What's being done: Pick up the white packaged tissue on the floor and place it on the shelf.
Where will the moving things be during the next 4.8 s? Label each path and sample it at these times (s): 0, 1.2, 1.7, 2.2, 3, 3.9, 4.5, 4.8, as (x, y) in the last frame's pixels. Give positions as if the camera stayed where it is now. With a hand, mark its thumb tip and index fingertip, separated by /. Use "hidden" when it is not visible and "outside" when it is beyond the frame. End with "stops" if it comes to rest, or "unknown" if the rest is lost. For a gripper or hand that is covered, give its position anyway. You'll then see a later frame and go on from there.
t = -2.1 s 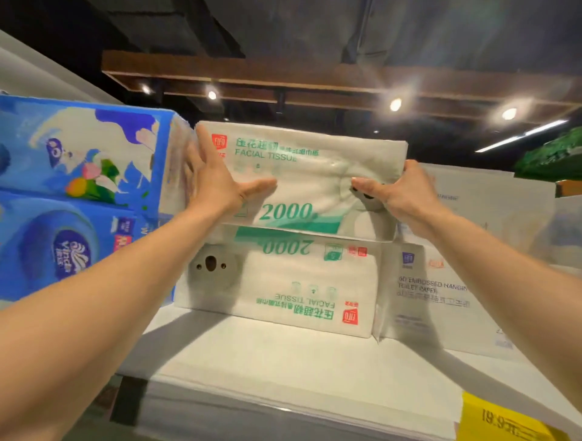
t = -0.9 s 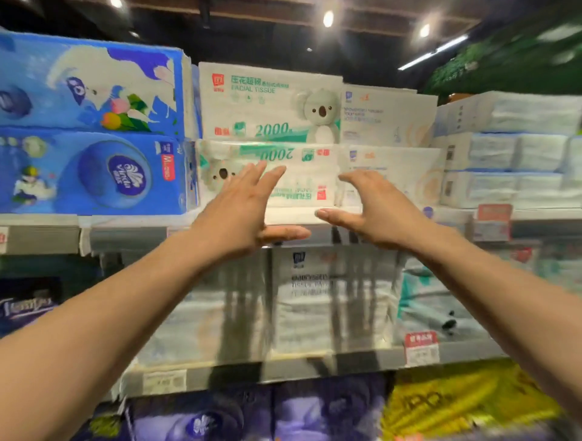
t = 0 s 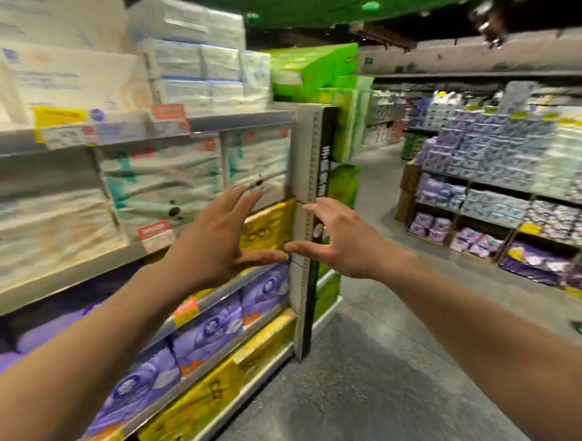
left hand: (286, 257)/(262, 195) (572, 246)/(562, 234) outside outside outside outside outside outside
right hand: (287, 247)/(304, 204) outside outside outside outside outside outside outside

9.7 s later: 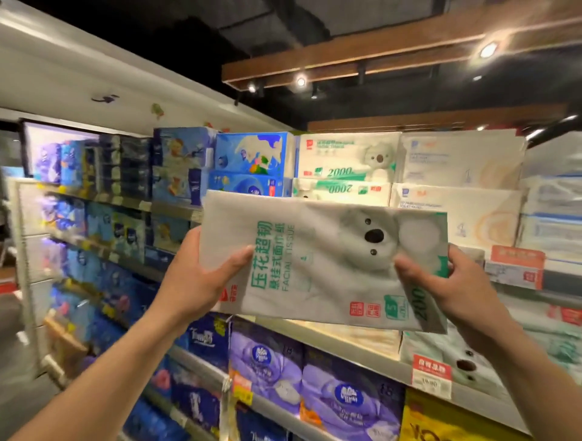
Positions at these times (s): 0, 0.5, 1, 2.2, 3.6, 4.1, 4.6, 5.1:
white koala facial tissue pack: (325, 261) (336, 178) (324, 202) (298, 199) hidden hidden hidden hidden
left hand: (256, 247)/(229, 231) (289, 177)/(269, 165) (296, 200)/(281, 177) (305, 223)/(314, 189) unknown
right hand: (398, 264)/(407, 249) (374, 176)/(386, 163) (352, 206)/(364, 190) (334, 221)/(361, 197) unknown

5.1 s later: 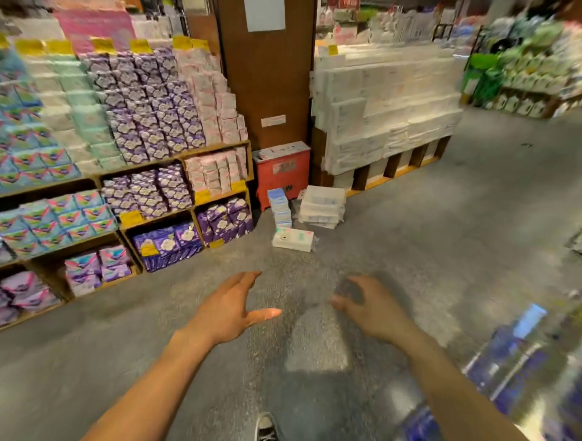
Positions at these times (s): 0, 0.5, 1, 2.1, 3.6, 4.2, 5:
white koala facial tissue pack: (294, 239) (294, 239) (294, 239) (294, 239) (279, 148) (247, 111) (21, 179)
left hand: (281, 312)/(261, 271) (288, 183)/(281, 175) (292, 144)/(285, 144) (286, 218)/(281, 215) (265, 145)/(262, 148) (227, 110)/(222, 112) outside
right hand: (328, 296)/(346, 278) (313, 183)/(329, 186) (310, 149)/(320, 150) (302, 217)/(311, 218) (294, 143)/(299, 145) (264, 104)/(265, 104) (39, 147)/(44, 150)

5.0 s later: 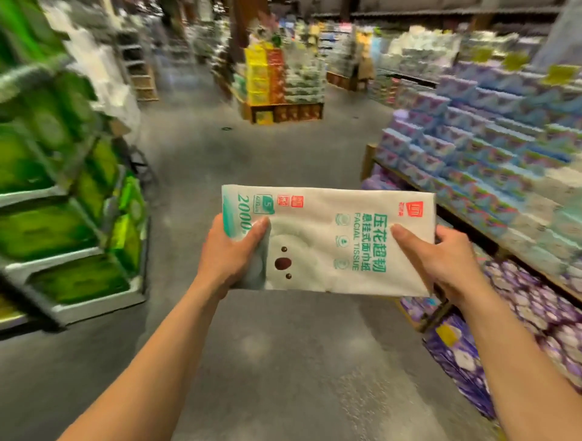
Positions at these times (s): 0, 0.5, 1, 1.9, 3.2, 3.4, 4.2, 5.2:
white koala facial tissue pack: (327, 241) (73, 172) outside outside outside outside outside outside
left hand: (264, 219)/(255, 219) outside outside outside outside outside outside outside
right hand: (392, 229)/(397, 232) (131, 152)/(136, 151) outside outside outside outside outside outside

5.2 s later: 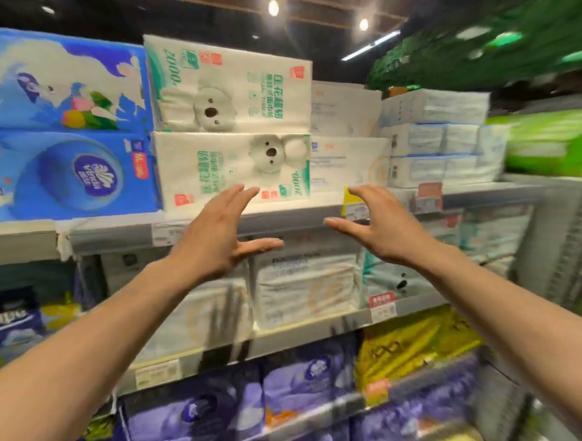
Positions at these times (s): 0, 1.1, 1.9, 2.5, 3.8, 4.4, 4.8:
left hand: (280, 242)/(256, 191) outside unknown
right hand: (325, 223)/(347, 193) outside unknown

